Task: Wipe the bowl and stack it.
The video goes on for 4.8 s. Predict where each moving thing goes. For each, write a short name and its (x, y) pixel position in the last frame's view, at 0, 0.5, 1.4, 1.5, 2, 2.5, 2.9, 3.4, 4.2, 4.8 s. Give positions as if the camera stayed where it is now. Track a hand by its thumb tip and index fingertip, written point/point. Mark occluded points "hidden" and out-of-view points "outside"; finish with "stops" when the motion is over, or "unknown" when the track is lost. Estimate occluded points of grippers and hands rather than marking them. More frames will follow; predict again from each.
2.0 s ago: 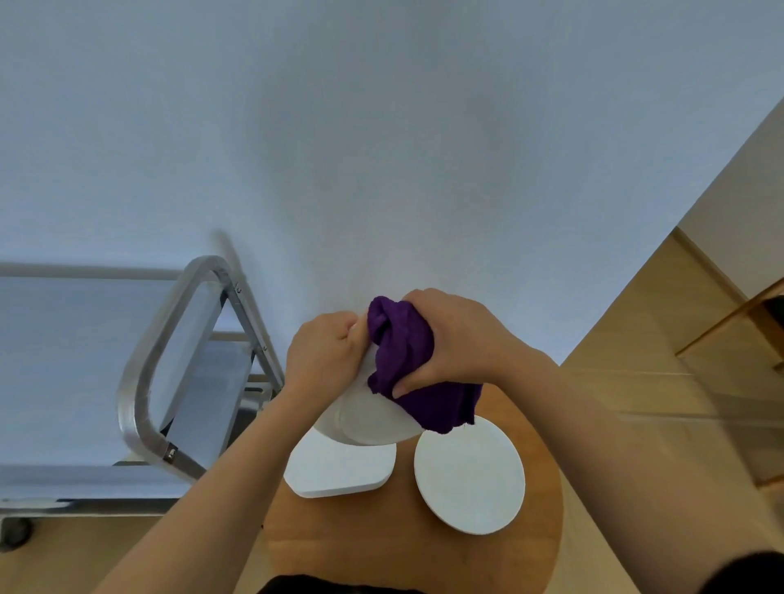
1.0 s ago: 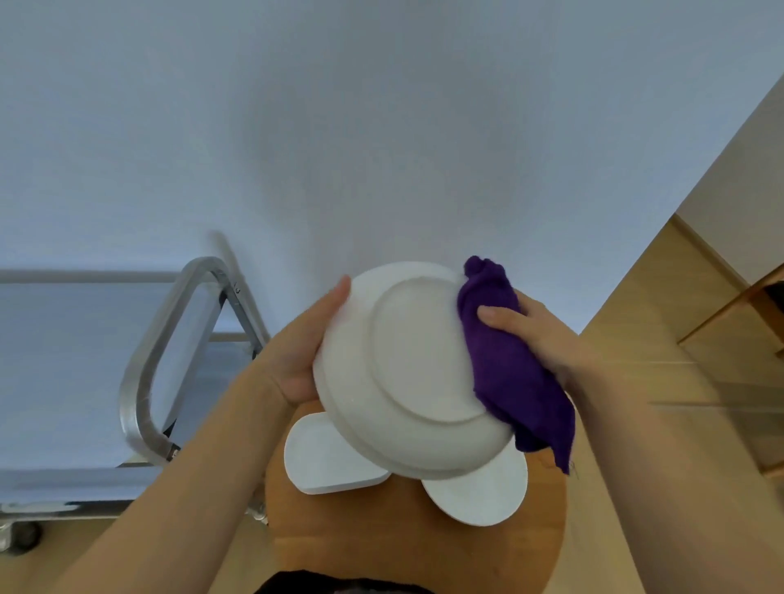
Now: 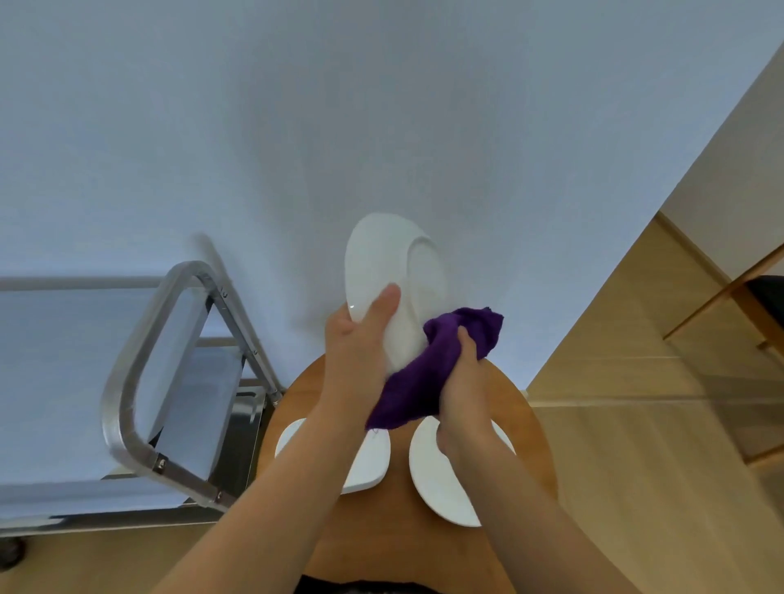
purple cloth: (431, 365) (474, 358) (499, 398) (514, 356) (416, 375) (471, 450) (536, 458) (517, 448) (467, 424) (451, 405)
round white shallow bowl: (394, 291) (448, 309) (399, 358) (390, 370) (418, 368) (446, 428) (469, 455) (465, 451) (467, 476) (467, 476)
left hand: (398, 283)/(396, 289) (461, 358)/(455, 386) (325, 345)/(332, 344) (318, 340)/(329, 342) (348, 336)/(368, 342) (393, 393)/(401, 407) (419, 433)/(423, 443) (410, 439)/(403, 449) (394, 392)/(386, 403) (371, 370)/(371, 373)
right hand: (449, 323)/(435, 333) (480, 277)/(431, 305) (472, 343)/(483, 364) (486, 323)/(501, 348) (364, 403)/(364, 354) (457, 447)/(468, 465) (528, 431)/(527, 446) (507, 428)/(508, 443) (459, 406)/(459, 418) (445, 386)/(446, 395)

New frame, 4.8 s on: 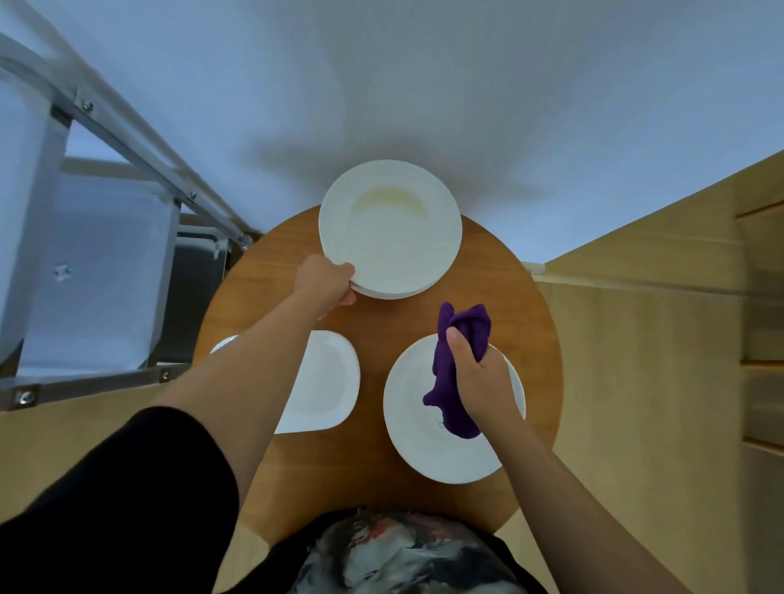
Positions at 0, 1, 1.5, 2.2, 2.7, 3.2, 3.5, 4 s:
purple cloth: (453, 361) (475, 423) (512, 523) (482, 447) (290, 548) (407, 488) outside (337, 474)
round white shallow bowl: (391, 227) (400, 329) (347, 424) (359, 488) (326, 439) (355, 427) (381, 439) (361, 544)
left hand: (345, 271)/(342, 279) (341, 386)/(338, 406) (206, 358)/(265, 348) (182, 451)/(255, 428) (121, 424)/(225, 410) (122, 400)/(245, 359) (165, 384)/(273, 379) (238, 458)/(317, 440)
right hand: (450, 330)/(448, 344) (457, 387)/(476, 369) (482, 446)/(485, 445) (360, 404)/(443, 339) outside/(153, 521) (357, 546)/(343, 507) outside/(293, 513) (314, 544)/(290, 428)

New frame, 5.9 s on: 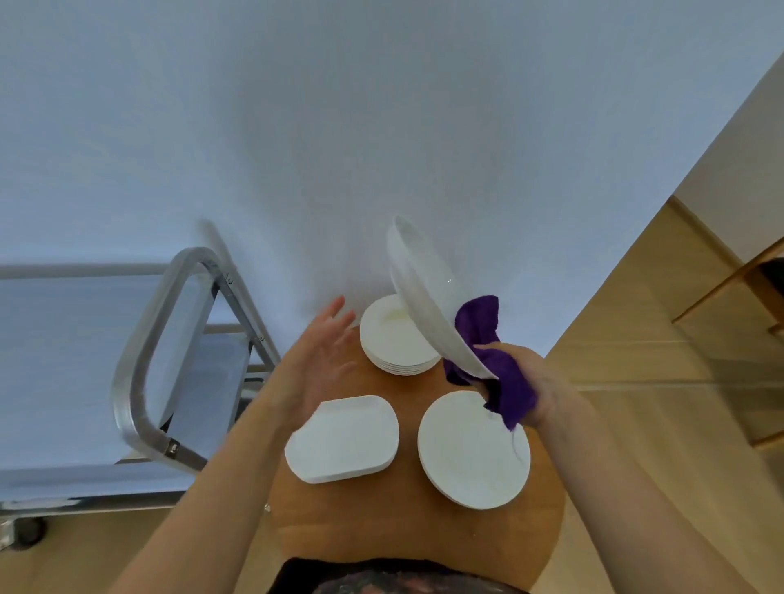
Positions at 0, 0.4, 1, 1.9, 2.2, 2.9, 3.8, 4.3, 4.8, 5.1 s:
purple cloth: (492, 361) (445, 439) (521, 303) (482, 312) (488, 334) (465, 362) (502, 392) (526, 448) (561, 488) (552, 456)
round white shallow bowl: (435, 298) (422, 323) (401, 318) (426, 325) (428, 312) (440, 301) (423, 353) (457, 401) (490, 429) (473, 441)
left hand: (355, 323)/(359, 297) (353, 289)/(395, 302) (327, 251)/(331, 297) (365, 258)/(353, 316) (339, 262)/(365, 296) (454, 326)/(458, 333) (408, 321)/(413, 322) (495, 429)/(492, 397) (439, 428)/(436, 435) (431, 456)/(432, 455)
right hand: (463, 353)/(462, 355) (418, 408)/(411, 406) (544, 290)/(525, 287) (459, 288)/(485, 240) (478, 299)/(502, 285) (476, 328)/(461, 333) (489, 366)/(502, 364) (494, 389)/(506, 391) (536, 442)/(540, 431) (542, 434)/(547, 436)

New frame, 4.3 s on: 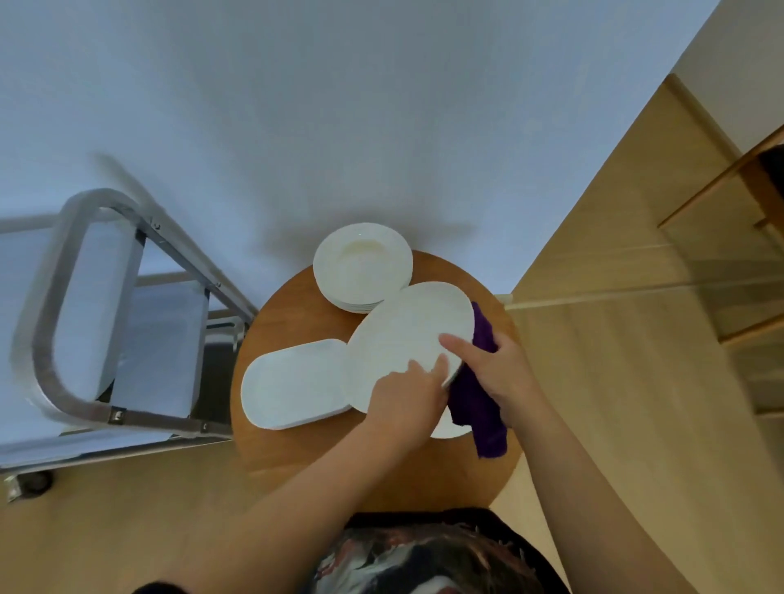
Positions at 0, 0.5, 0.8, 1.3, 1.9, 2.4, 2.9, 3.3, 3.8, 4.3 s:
purple cloth: (478, 392) (520, 418) (516, 384) (493, 374) (426, 337) (416, 321) (413, 320) (428, 390) (447, 356) (445, 349)
round white shallow bowl: (408, 345) (452, 364) (438, 374) (436, 378) (439, 394) stops
round white shallow bowl: (363, 263) (363, 263) (363, 263) (363, 263) (363, 263) (363, 269) (376, 270) (384, 323) (339, 363) (367, 360)
left hand: (447, 372)/(446, 338) (399, 369)/(397, 375) (395, 394)/(396, 393) (388, 391)/(385, 405) (355, 312)/(360, 329) (344, 298)/(344, 303) (333, 292)/(338, 287) (304, 305)/(311, 319) (234, 323)/(277, 326) (259, 335)/(296, 337)
right hand: (442, 334)/(459, 331) (498, 375)/(502, 363) (506, 364)/(512, 365) (486, 358)/(492, 354) (418, 320)/(421, 315) (412, 300)/(414, 296) (418, 269)/(419, 276) (413, 324)/(421, 315) (463, 304)/(447, 311) (358, 330)/(388, 279)

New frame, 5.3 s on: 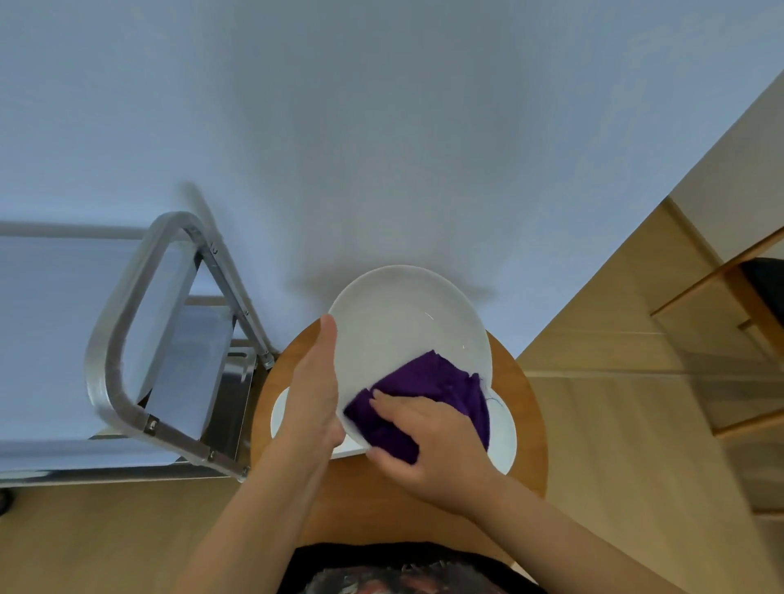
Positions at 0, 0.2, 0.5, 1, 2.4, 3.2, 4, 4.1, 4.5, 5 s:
purple cloth: (423, 392) (444, 376) (448, 335) (429, 335) (488, 411) (416, 329) (509, 323) (530, 327) (525, 350) (482, 362)
round white shallow bowl: (408, 355) (409, 348) (409, 348) (432, 351) (423, 328) (374, 365) (432, 312) (449, 346) (448, 353) (444, 293)
left hand: (328, 311)/(359, 325) (331, 296)/(366, 306) (339, 293)/(368, 302) (356, 283)/(386, 295) (329, 287)/(362, 311) (372, 268)/(339, 330) (363, 270)/(393, 279) (380, 283)/(427, 305) (409, 299)/(425, 299) (464, 326)/(494, 339)
right hand: (367, 443)/(363, 398) (404, 424)/(402, 390) (448, 327)/(453, 306) (360, 377)/(344, 318) (476, 346)/(466, 320) (380, 343)/(401, 234) (505, 282)/(494, 278) (514, 286)/(498, 289) (516, 314)/(497, 322) (484, 330)/(464, 335)

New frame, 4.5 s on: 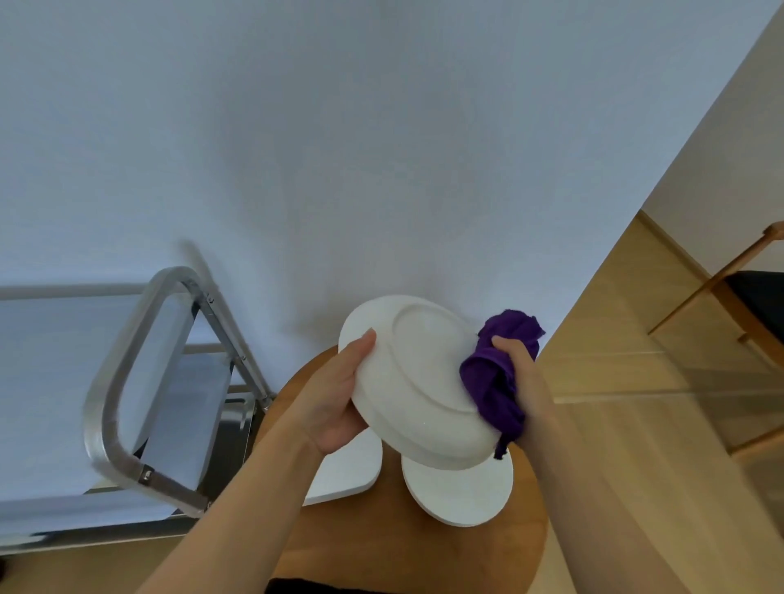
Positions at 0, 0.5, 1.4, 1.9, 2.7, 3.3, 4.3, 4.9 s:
purple cloth: (496, 374) (455, 388) (496, 446) (545, 510) (534, 497) (487, 454) (450, 398) (447, 375)
round white shallow bowl: (421, 381) (411, 325) (459, 398) (469, 439) (454, 465) (457, 476) stops
round white shallow bowl: hidden (378, 349) (378, 349) (378, 349) (378, 349) (378, 349) (379, 360) (371, 369)
left hand: (376, 333)/(396, 331) (431, 354)/(456, 364) (483, 433)/(477, 435) (487, 491)/(483, 440) (406, 471)/(405, 481) (386, 396)/(390, 411) (361, 379)/(360, 376) (333, 395)/(341, 390)
right hand: (483, 341)/(470, 349) (454, 357)/(437, 363) (493, 384)/(489, 378) (519, 457)/(518, 456) (509, 459)/(512, 455) (465, 426)/(473, 410) (444, 388)/(455, 376) (421, 362)/(441, 352)

